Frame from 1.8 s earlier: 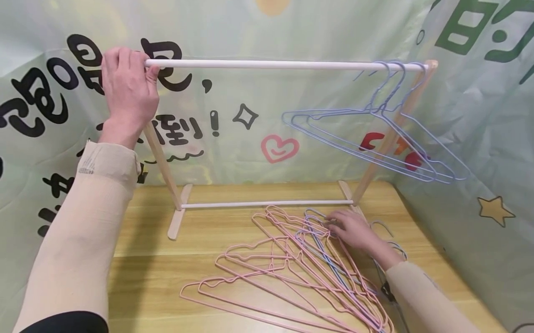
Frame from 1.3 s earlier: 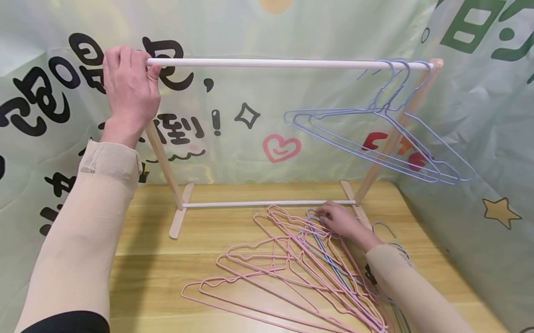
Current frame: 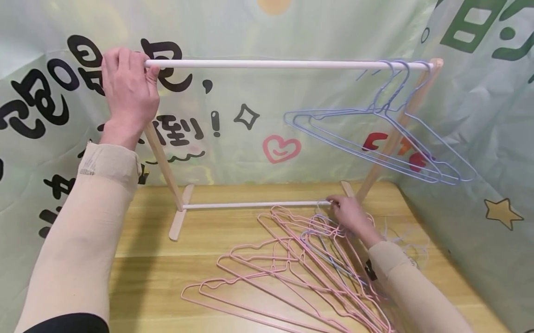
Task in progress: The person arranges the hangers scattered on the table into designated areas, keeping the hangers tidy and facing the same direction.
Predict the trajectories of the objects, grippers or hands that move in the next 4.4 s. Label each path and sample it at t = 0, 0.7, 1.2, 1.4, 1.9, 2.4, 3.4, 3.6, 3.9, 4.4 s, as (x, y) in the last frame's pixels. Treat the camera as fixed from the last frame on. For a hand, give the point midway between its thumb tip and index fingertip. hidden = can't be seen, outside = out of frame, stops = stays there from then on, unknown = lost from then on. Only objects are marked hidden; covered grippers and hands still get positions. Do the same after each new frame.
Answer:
blue wire hanger: (380, 250) (387, 230) (390, 227) (393, 225) (395, 232) (392, 240) (386, 250) stops
right hand: (335, 201) (331, 195) (333, 191) (335, 191) (336, 195) (329, 207) (351, 250) (352, 255) (360, 252) (391, 240)

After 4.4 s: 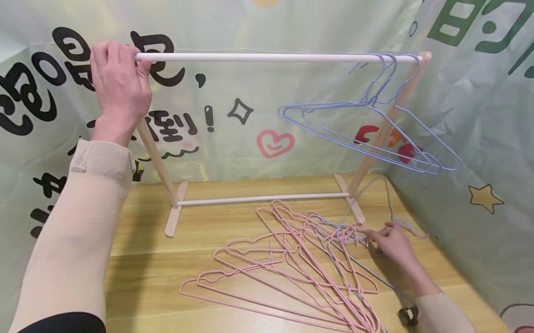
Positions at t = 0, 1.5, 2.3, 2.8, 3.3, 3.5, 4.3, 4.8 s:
blue wire hanger: (379, 240) (383, 239) (386, 238) (391, 235) (389, 241) (387, 244) (382, 246) (381, 239)
right hand: (383, 229) (402, 228) (402, 229) (411, 214) (415, 229) (415, 234) (387, 241) (394, 240)

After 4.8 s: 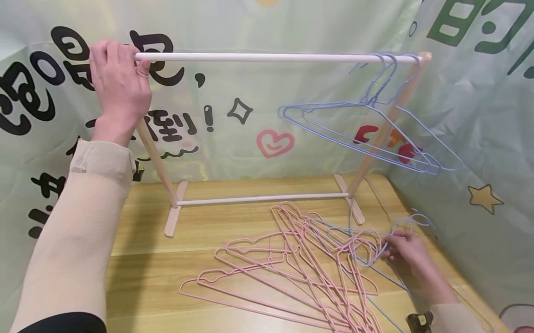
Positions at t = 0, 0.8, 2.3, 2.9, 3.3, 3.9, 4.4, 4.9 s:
blue wire hanger: (380, 239) (387, 222) (445, 201) (468, 198) (485, 179) (416, 166) (359, 158) (350, 124)
right hand: (393, 239) (405, 219) (462, 218) (486, 219) (504, 214) (471, 210) (406, 170) (392, 120)

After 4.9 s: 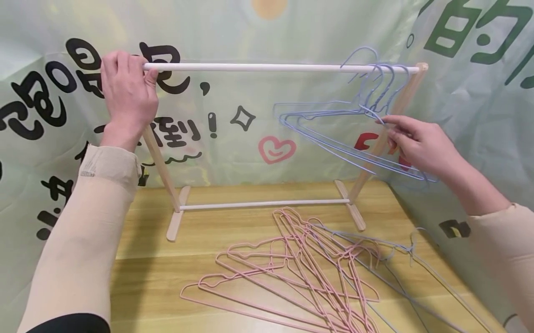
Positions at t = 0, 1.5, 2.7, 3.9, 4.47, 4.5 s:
blue wire hanger: (396, 268) (396, 268) (395, 266) (416, 245) (406, 232) (406, 232)
right hand: (390, 127) (406, 145) (356, 237) (367, 213) (350, 209) (349, 209)

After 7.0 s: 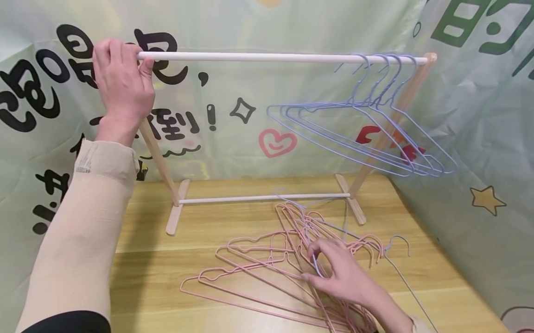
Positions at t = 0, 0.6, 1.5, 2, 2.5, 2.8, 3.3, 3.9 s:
blue wire hanger: (316, 230) (321, 233) (320, 180) (348, 117) (337, 122) (331, 133) (324, 136) (319, 135)
right hand: (310, 268) (335, 258) (378, 224) (429, 157) (409, 147) (401, 152) (393, 157) (383, 168)

